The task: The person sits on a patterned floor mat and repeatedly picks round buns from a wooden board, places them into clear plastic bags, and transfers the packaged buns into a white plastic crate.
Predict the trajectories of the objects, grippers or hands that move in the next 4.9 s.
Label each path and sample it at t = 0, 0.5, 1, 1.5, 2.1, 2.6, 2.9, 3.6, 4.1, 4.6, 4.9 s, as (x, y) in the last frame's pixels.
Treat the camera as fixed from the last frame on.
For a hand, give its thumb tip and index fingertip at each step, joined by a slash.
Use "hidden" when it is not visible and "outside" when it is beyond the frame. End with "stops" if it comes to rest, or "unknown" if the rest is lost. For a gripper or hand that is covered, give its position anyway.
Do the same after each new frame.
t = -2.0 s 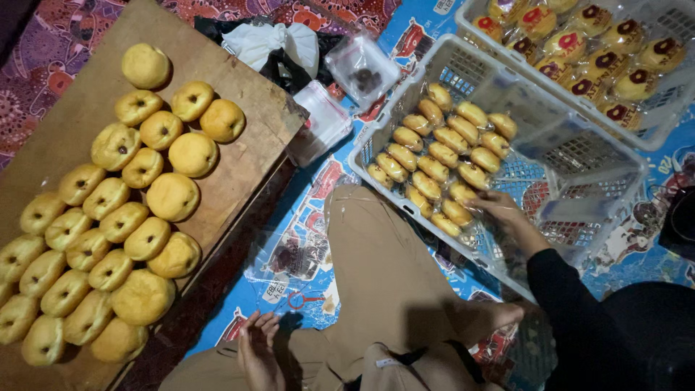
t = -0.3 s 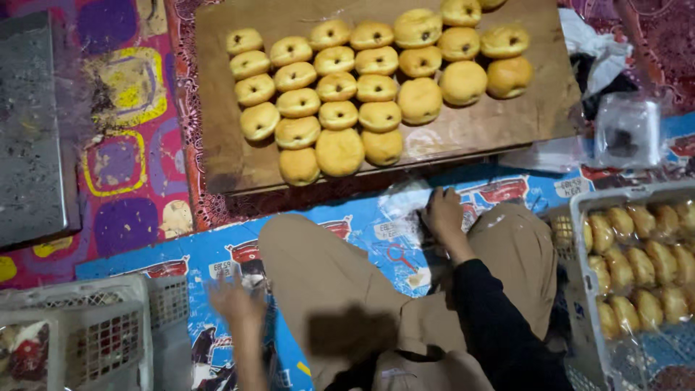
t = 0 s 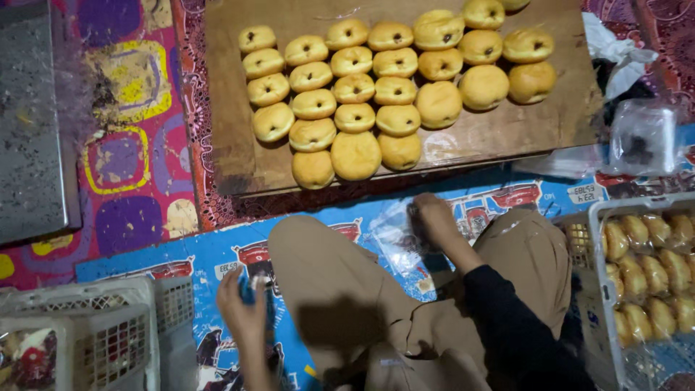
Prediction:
round golden bun: (531, 83) (531, 83) (531, 83) (531, 83) (531, 83) (453, 230) (406, 217) (434, 323) (377, 270) (380, 265) (364, 290)
clear plastic bag with logo: (400, 230) (415, 227) (460, 226) (572, 236) (467, 220) (397, 210) (401, 215) (435, 332) (376, 282) (378, 275) (364, 291)
left hand: (264, 279)/(242, 269) (379, 240)/(378, 227) (478, 248)/(484, 242) (412, 208)/(412, 208) (363, 192)/(374, 192) (366, 196)/(389, 186) (377, 213)/(384, 178) (426, 286)/(432, 285) (362, 265)/(373, 250) (337, 277)/(336, 245) (334, 251)/(343, 249)
right hand: (421, 216)/(418, 203) (424, 217)/(426, 215) (465, 250)/(450, 231) (545, 255)/(564, 222) (522, 104)/(564, 92) (458, 251)/(494, 221) (421, 259)/(446, 218) (444, 306)/(434, 290) (518, 198)/(519, 196) (371, 275)/(385, 219) (381, 247)/(366, 243)

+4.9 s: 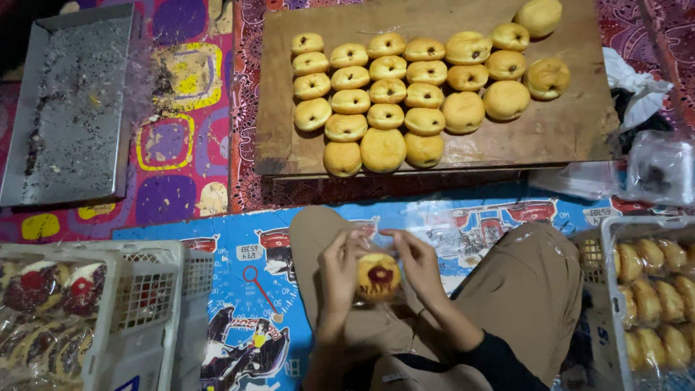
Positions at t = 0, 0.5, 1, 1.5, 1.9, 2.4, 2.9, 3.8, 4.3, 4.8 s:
round golden bun: (378, 275) (343, 249) (380, 204) stops
round golden bun: (546, 77) (546, 77) (546, 77) (546, 77) (546, 77) (546, 77) (545, 100) (439, 285) (435, 308) (381, 218)
clear plastic bag with logo: (378, 273) (345, 250) (380, 204) stops
clear plastic bag with logo: hidden hidden hidden (424, 241) (469, 256) (402, 177) (391, 180) (439, 282) (437, 307) (380, 220)
left hand: (354, 235)/(362, 236) (327, 246)/(325, 252) (372, 203)/(362, 193) (421, 242)/(415, 239) (483, 246)/(489, 246) (393, 170)/(399, 164) (350, 177)/(376, 166) (423, 245)/(419, 234) (427, 274)/(428, 269) (370, 240)/(356, 212)
right hand: (396, 235)/(383, 234) (386, 260)/(385, 261) (430, 242)/(426, 234) (434, 254)/(431, 249) (474, 263)/(466, 246) (524, 139)/(535, 124) (526, 125)/(577, 100) (433, 245)/(431, 233) (442, 282)/(431, 260) (440, 246)/(450, 214)

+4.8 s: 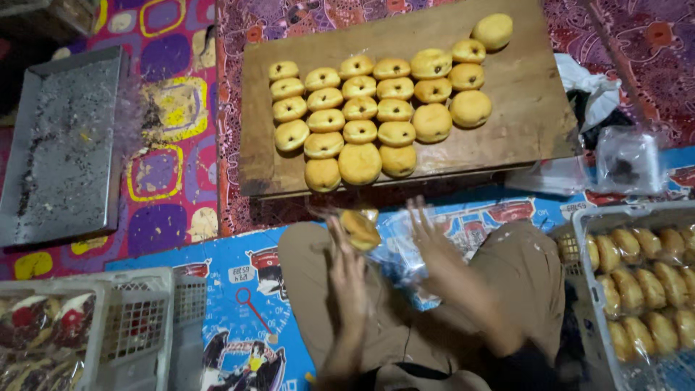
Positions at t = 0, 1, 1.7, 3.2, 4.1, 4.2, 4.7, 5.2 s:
round golden bun: (359, 229) (333, 265) (363, 215) hidden (363, 217) stops
round golden bun: (470, 109) (470, 109) (470, 109) (390, 220) (411, 307) (407, 308) (354, 231) (357, 285)
clear plastic bag with logo: (359, 231) (336, 266) (363, 215) hidden (363, 217) stops
clear plastic bag with logo: hidden hidden hidden (374, 207) (409, 305) (406, 306) (354, 233) (357, 287)
left hand: (351, 252)/(336, 226) (312, 265)/(311, 272) (349, 209)/(342, 202) (343, 207)/(360, 182) (393, 274)/(397, 274) (392, 276)/(388, 279) (338, 254)/(327, 228) (329, 249)/(338, 252)
right hand: (421, 253)/(427, 221) (367, 270)/(366, 275) (409, 230)/(408, 227) (396, 246)/(418, 210) (408, 281)/(393, 259) (410, 285)/(396, 264) (417, 245)/(423, 212) (365, 265)/(362, 240)

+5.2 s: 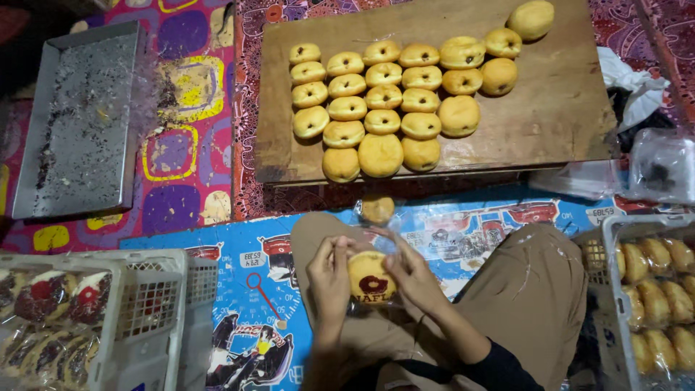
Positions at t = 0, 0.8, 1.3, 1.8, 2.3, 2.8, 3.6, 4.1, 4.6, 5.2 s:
round golden bun: (371, 277) (359, 229) (378, 199) stops
round golden bun: (458, 115) (458, 115) (458, 115) (458, 115) (458, 115) (458, 115) (458, 115) (461, 104) (425, 231) (409, 257)
clear plastic bag with logo: (371, 279) (359, 230) (379, 200) stops
clear plastic bag with logo: hidden hidden hidden hidden (440, 230) (439, 231) (506, 232) (351, 196) (378, 204) (406, 255)
left hand: (344, 239)/(353, 242) (343, 224)/(338, 227) (370, 195)/(355, 188) (395, 225)/(391, 213) (423, 258)/(422, 248) (421, 264)/(420, 255) (490, 261)/(478, 225) (328, 187)/(334, 182) (349, 200)/(369, 184) (374, 222)/(374, 200)
right hand: (380, 257)/(378, 231) (442, 235)/(440, 230) (437, 215)/(437, 213) (434, 221)/(436, 203) (437, 231)/(445, 220) (437, 230)/(438, 229) (469, 246)/(481, 214) (444, 123)/(481, 105) (418, 251)/(446, 220) (416, 244)/(411, 236)

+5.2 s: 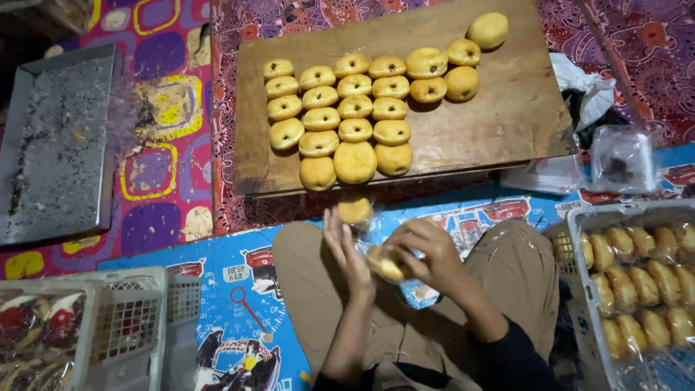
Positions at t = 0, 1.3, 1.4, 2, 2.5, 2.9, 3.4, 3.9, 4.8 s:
round golden bun: (386, 264) (371, 246) (363, 271) (330, 238) (336, 248) (355, 219) (371, 226) (651, 339) (622, 382)
clear plastic bag with logo: (384, 262) (368, 248) (360, 273) (330, 239) (336, 249) (355, 220) (371, 227) (650, 339) (622, 382)
left hand: (352, 231)/(353, 209) (344, 267)/(326, 243) (335, 251)/(339, 249) (299, 244)/(302, 242) (320, 251)/(312, 254) (344, 212)/(334, 220) (367, 215)/(371, 217) (564, 278)/(561, 231) (474, 253)/(477, 251)
right hand: (394, 251)/(388, 243) (360, 270)/(372, 221) (361, 264)/(364, 232) (361, 235)/(359, 240) (352, 252)/(368, 242) (364, 214)/(384, 216) (385, 221)/(382, 215) (658, 355)/(660, 327) (615, 372)/(650, 373)

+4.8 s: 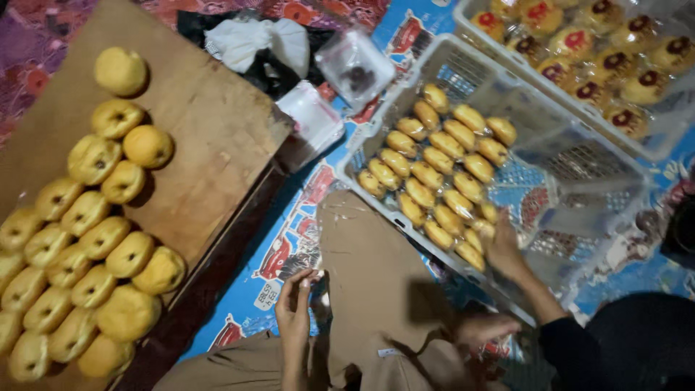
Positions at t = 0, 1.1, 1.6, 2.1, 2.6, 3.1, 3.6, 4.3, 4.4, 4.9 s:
round golden bun: (161, 270) (161, 270) (161, 270) (161, 270) (161, 270) (161, 270) (161, 270) (161, 270) (161, 270) (179, 308)
small stack of clear plastic bags: hidden (343, 46) (343, 44) outside (238, 326) (240, 335) (240, 327) outside stops
clear plastic bag with logo: hidden hidden hidden hidden hidden hidden hidden (191, 356) (155, 384) outside
right hand: (479, 232)/(497, 207) (377, 32)/(379, 32) (372, 26)/(376, 28) outside (292, 271)/(292, 259) (279, 278)/(272, 272) (275, 275)/(267, 265) (220, 379)/(189, 350) outside/(179, 365) (178, 343)/(181, 315)

